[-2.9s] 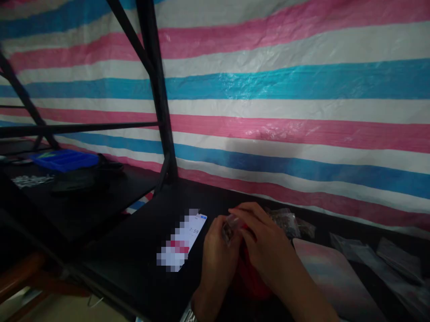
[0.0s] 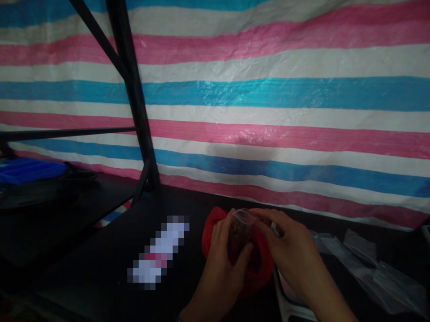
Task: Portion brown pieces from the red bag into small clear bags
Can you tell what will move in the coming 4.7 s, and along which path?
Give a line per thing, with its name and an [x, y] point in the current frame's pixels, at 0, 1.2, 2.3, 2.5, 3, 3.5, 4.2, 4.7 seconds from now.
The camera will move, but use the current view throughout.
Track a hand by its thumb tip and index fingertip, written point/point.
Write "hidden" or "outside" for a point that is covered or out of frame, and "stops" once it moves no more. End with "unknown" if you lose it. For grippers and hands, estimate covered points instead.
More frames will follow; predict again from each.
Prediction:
small clear zip bag of brown pieces: [239, 231] [238, 237] [242, 239] [243, 240] [255, 235] [304, 265] stops
red plastic bag: [242, 255] [242, 255] [242, 255] [242, 255] [242, 255] [242, 255] [239, 246] [233, 246]
left hand: [245, 241]/[236, 211] [235, 223]/[239, 224] [238, 226]/[244, 226] [239, 227]/[245, 229] [239, 229]/[241, 223] [243, 241]/[251, 240] [205, 224]/[203, 215] [206, 231]/[201, 215]
right hand: [255, 220]/[243, 214] [249, 221]/[247, 201] [248, 222]/[244, 206] [246, 226]/[242, 207] [263, 217]/[262, 201] [310, 244]/[302, 234] [266, 227]/[260, 219] [295, 222]/[289, 224]

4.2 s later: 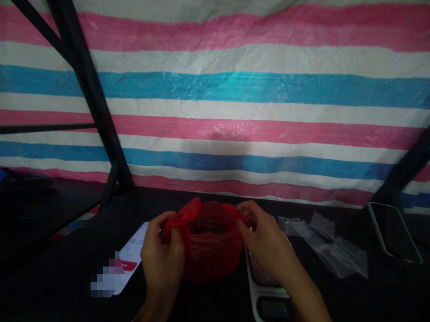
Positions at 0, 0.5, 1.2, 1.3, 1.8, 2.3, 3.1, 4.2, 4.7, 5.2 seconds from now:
small clear zip bag of brown pieces: [272, 250] [272, 249] [272, 249] [272, 249] [272, 249] [248, 259] [239, 253] [249, 260] [222, 257] [201, 254]
left hand: [176, 223]/[174, 214] [173, 231]/[168, 215] [185, 248]/[181, 237] [188, 251]/[186, 240] [213, 266]/[221, 260] unknown
right hand: [237, 219]/[231, 212] [261, 211]/[257, 214] [284, 226]/[278, 233] [282, 227]/[277, 235] [276, 226]/[276, 228] [252, 262]/[251, 254] [245, 258]/[240, 250] [240, 230]/[246, 232] [231, 215]/[225, 213] [243, 209]/[237, 207]

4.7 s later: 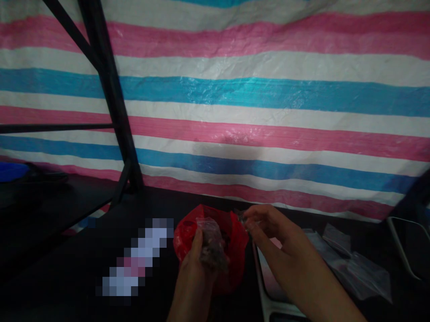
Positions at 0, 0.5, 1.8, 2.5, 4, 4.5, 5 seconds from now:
small clear zip bag of brown pieces: [234, 265] [211, 259] [206, 240] [221, 234] [229, 250] [229, 250] [228, 246]
right hand: [248, 222]/[241, 219] [261, 217]/[253, 214] [267, 219]/[259, 219] [234, 239]/[231, 244] [237, 233]/[230, 216] [236, 232]/[233, 211] [231, 230]/[234, 203]

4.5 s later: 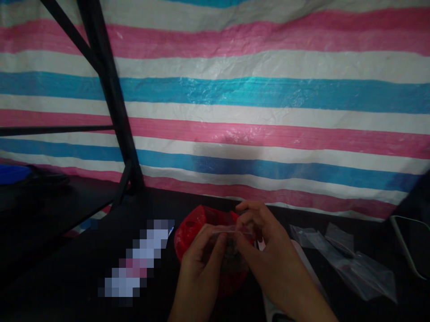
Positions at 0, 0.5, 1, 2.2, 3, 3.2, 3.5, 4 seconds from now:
small clear zip bag of brown pieces: [230, 250] [229, 247] [230, 247] [229, 248] [241, 253] [264, 254] [288, 259] [296, 256]
left hand: [231, 232]/[236, 235] [228, 229]/[232, 232] [228, 232]/[230, 236] [229, 233]/[233, 235] [235, 240]/[231, 250] [238, 240]/[235, 231] [229, 241]/[231, 232] [231, 258]/[242, 254]
right hand: [238, 232]/[234, 212] [232, 231]/[235, 204] [232, 234]/[234, 204] [234, 234]/[230, 211] [239, 242]/[234, 210] [264, 234]/[262, 207] [294, 240]/[289, 227] [318, 227]/[308, 224]

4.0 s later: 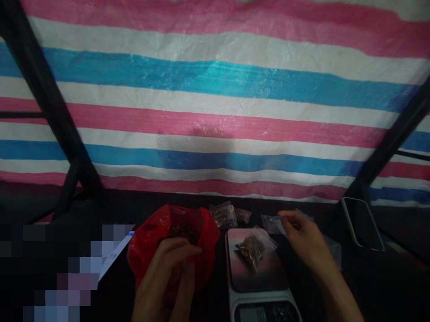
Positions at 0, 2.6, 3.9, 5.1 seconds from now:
small clear zip bag of brown pieces: [254, 249] [180, 243] [197, 238] [247, 251]
right hand: [282, 216]/[275, 214] [184, 216]/[190, 201] [194, 218]/[205, 206] [269, 226]/[263, 225]

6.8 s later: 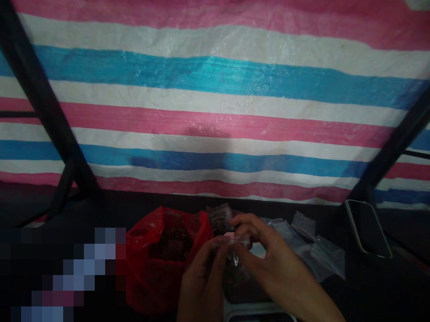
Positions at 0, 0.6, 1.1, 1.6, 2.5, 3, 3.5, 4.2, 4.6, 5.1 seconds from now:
small clear zip bag of brown pieces: [235, 264] [239, 260] [238, 261] [234, 262] [229, 257] [230, 255] [226, 249] [217, 250] stops
left hand: [225, 244]/[231, 240] [231, 243]/[237, 243] [230, 241]/[235, 240] [227, 243]/[235, 240] [222, 241]/[231, 239] [223, 239]/[230, 238] [221, 234]/[228, 237] [210, 234]/[217, 239] [209, 235]/[216, 238] [210, 239]/[214, 245]
right hand: [231, 241]/[228, 225] [238, 240]/[235, 215] [236, 237]/[235, 216] [231, 238]/[230, 215] [225, 237]/[228, 211] [226, 237]/[227, 210] [223, 231]/[227, 207] [210, 236]/[215, 211] [209, 235]/[213, 209] [208, 237]/[211, 211]

